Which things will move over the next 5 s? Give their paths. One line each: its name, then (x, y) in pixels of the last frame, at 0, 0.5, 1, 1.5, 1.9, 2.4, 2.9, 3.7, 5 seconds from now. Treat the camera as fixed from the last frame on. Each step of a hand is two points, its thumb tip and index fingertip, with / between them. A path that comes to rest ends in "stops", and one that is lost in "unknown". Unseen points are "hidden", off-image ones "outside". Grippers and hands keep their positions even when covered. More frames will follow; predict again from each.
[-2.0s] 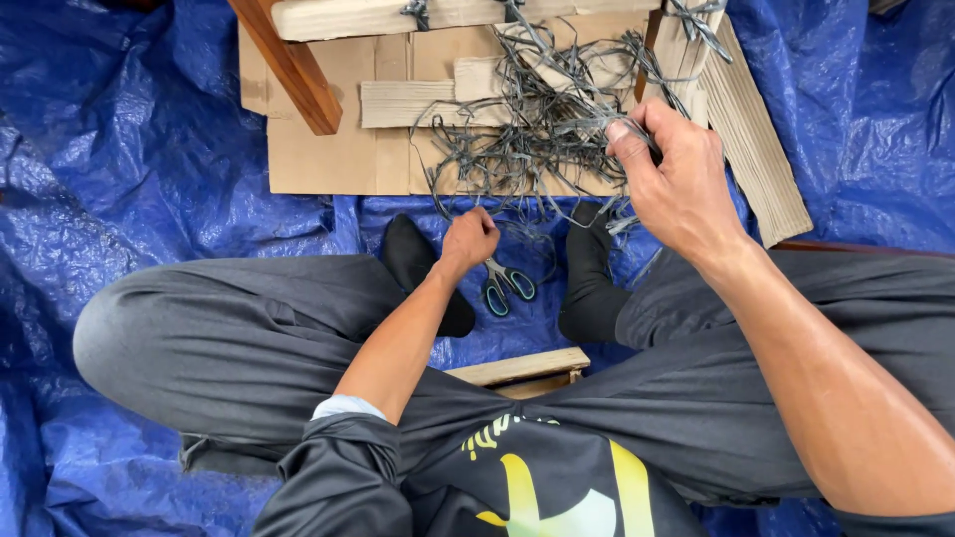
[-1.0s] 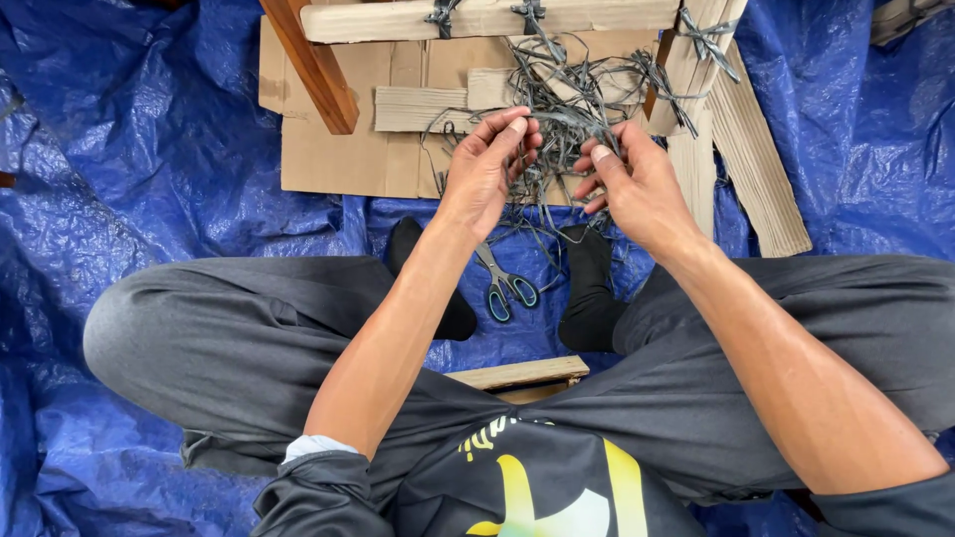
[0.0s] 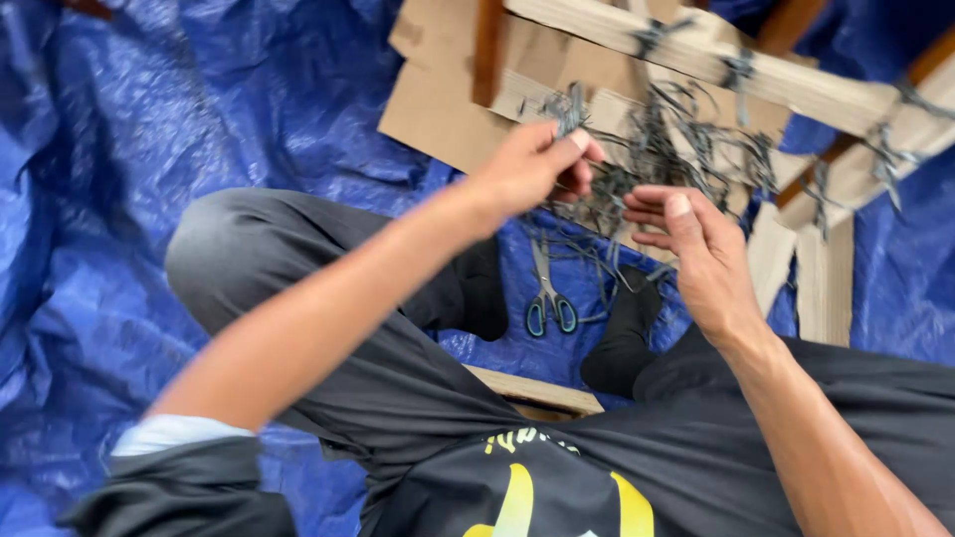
small bunch of grey twine scraps: (567, 113) (262, 44) (303, 119) (331, 138) stops
left hand: (583, 135)/(595, 160) (258, 28)/(268, 40) (317, 151)/(303, 141) (318, 108)/(314, 86) (535, 233)/(535, 208) (549, 246)/(541, 232) (622, 183)/(632, 149) (650, 76)/(690, 111) (504, 150)/(516, 158)
right hand: (680, 197)/(636, 192) (597, 235)/(584, 229) (598, 258)/(588, 252) (591, 264)/(595, 260) (576, 249)/(592, 223) (627, 223)/(672, 200) (641, 183)/(633, 201) (793, 120)/(765, 149) (652, 166)/(640, 154)

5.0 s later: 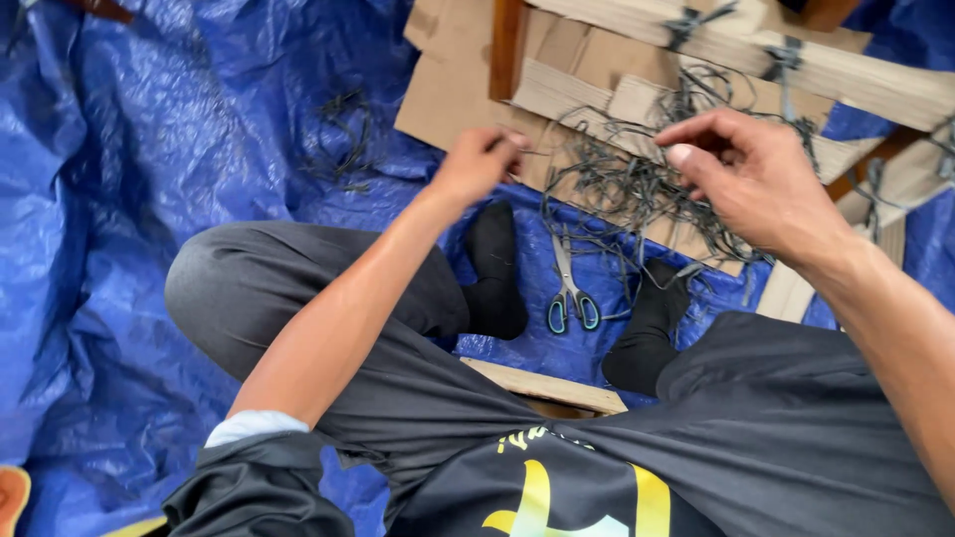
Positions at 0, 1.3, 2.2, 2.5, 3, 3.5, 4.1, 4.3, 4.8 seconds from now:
length of grey plastic twine: hidden hidden (656, 149) (658, 148) (663, 140) (590, 97) (725, 81) (772, 68) (742, 102)
left hand: (518, 139)/(530, 147) (563, 182)/(570, 178) (637, 132)/(641, 116) (638, 133)/(652, 121) (611, 112)/(622, 104) (601, 63)/(603, 90) (698, 93)/(711, 86) (758, 47)/(773, 51) outside
right hand: (673, 155)/(661, 143) (695, 158)/(688, 153) (667, 174)/(663, 182) (673, 164)/(669, 175) (697, 158)/(683, 169) (691, 177)/(685, 172) (691, 125)/(688, 97) (774, 95)/(754, 100) (739, 139)/(713, 142)

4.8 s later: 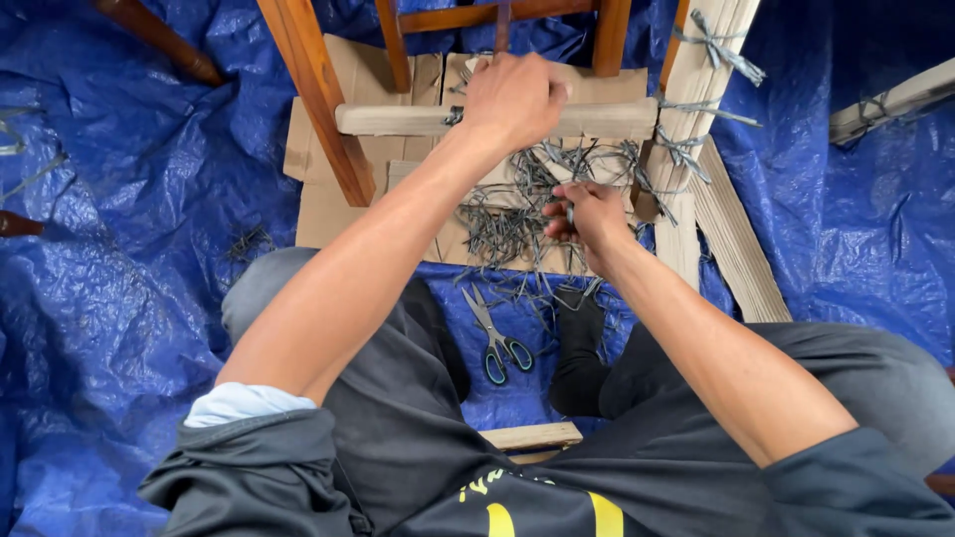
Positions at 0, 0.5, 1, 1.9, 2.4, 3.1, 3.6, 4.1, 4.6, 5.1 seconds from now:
length of grey plastic twine: (555, 164) (557, 155) (585, 120) (582, 96) (578, 75) (574, 105) (569, 109) (569, 100) (573, 89) (566, 86)
left hand: (561, 84)/(552, 87) (560, 92)/(539, 106) (587, 114)/(582, 112) (569, 93)/(571, 82) (566, 103)/(571, 84) (581, 84)/(567, 80) (572, 68)/(561, 69) (566, 87)/(555, 81) (561, 87)/(561, 76) (554, 78)/(557, 59)
right hand: (571, 188)/(556, 195) (555, 163)/(542, 175) (564, 145)/(556, 147) (599, 110)/(596, 123) (585, 39)/(585, 52) (562, 137)/(558, 137) (572, 153)/(566, 155) (573, 108)/(582, 103) (577, 93)/(579, 83) (577, 84)/(572, 76)

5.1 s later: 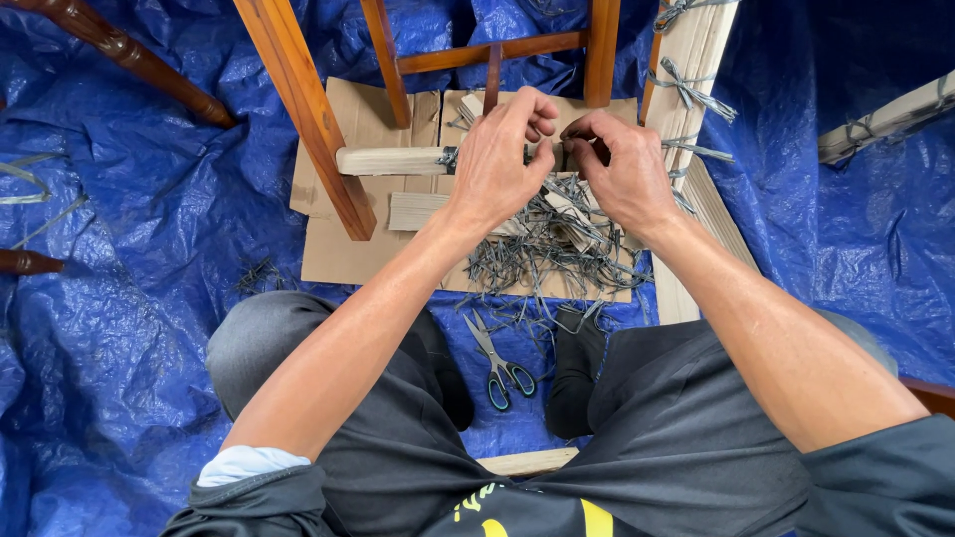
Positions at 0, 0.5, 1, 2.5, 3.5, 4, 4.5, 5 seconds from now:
length of grey plastic twine: (563, 145) (572, 142) (566, 159) (545, 165) (562, 145) (562, 147) (565, 136) (566, 140)
left hand: (551, 138)/(553, 121) (562, 175)/(554, 159) (552, 208)/(549, 207) (540, 175)/(528, 171) (544, 178)/(543, 169) (561, 138)/(555, 131) (546, 160)/(552, 88) (553, 153)/(545, 155)
right hand: (573, 142)/(569, 135) (576, 128)/(581, 127) (572, 132)/(577, 132) (556, 168)/(560, 156) (578, 105)/(578, 112) (566, 158)/(560, 145) (568, 147)/(560, 149) (568, 137)/(569, 146)

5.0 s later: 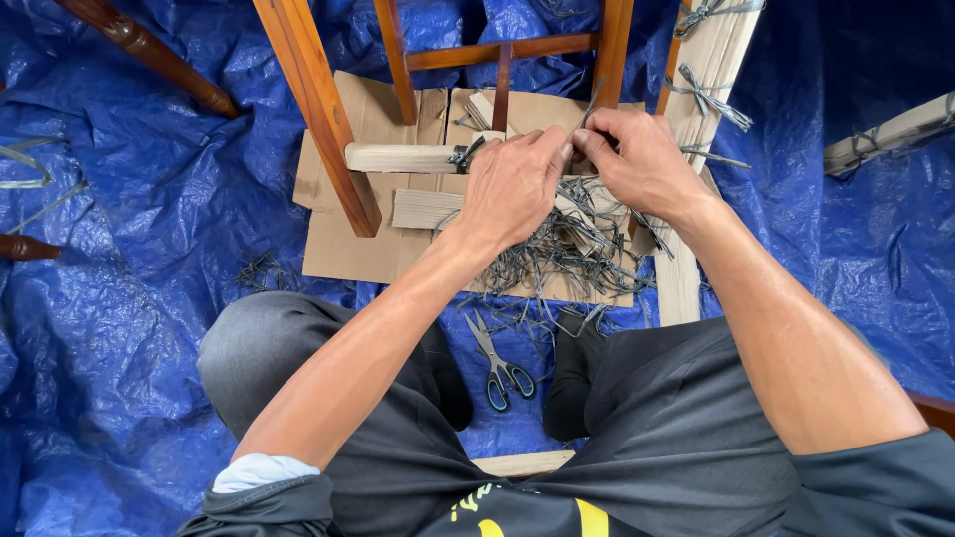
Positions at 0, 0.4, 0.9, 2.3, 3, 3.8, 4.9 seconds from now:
length of grey plastic twine: (577, 137) (569, 156) (571, 143) (572, 152) (573, 144) stops
left hand: (565, 149)/(556, 152) (552, 168)/(564, 129) (558, 144)/(572, 123) (545, 202)/(551, 183) (566, 137)/(555, 137) (550, 135)/(552, 139) (561, 141)/(574, 127)

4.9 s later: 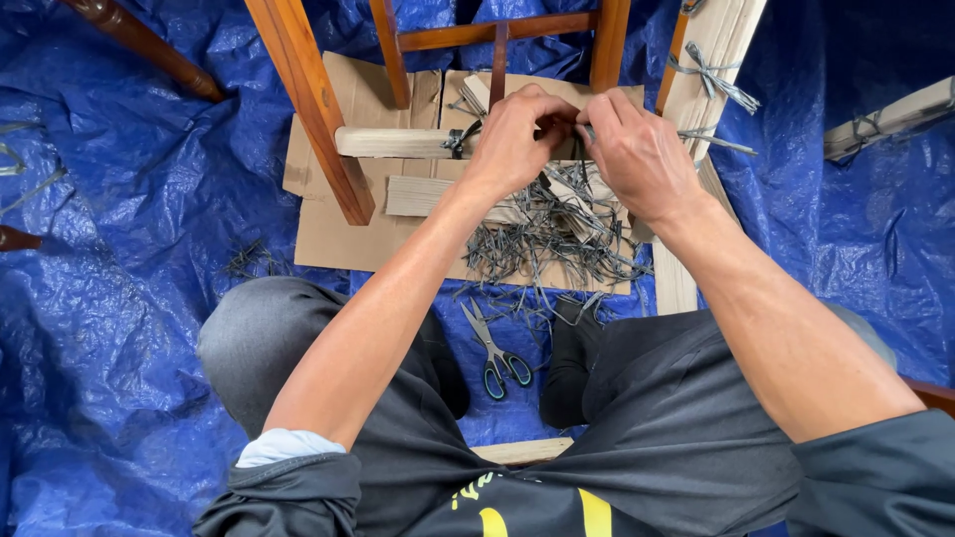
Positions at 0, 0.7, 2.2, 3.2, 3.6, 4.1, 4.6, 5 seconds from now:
left hand: (562, 125)/(576, 110) (570, 133)/(570, 122) (449, 265)/(441, 254) (460, 285)/(449, 263) (491, 260)/(496, 253) (493, 196)/(496, 189) (467, 236)/(471, 225) (462, 239)/(470, 222)
right hand: (585, 133)/(592, 118) (586, 132)/(599, 121) (604, 146)/(636, 170) (604, 147)/(630, 166) (574, 146)/(595, 158) (541, 186)/(550, 216) (583, 183)/(587, 212) (560, 285)/(559, 286)

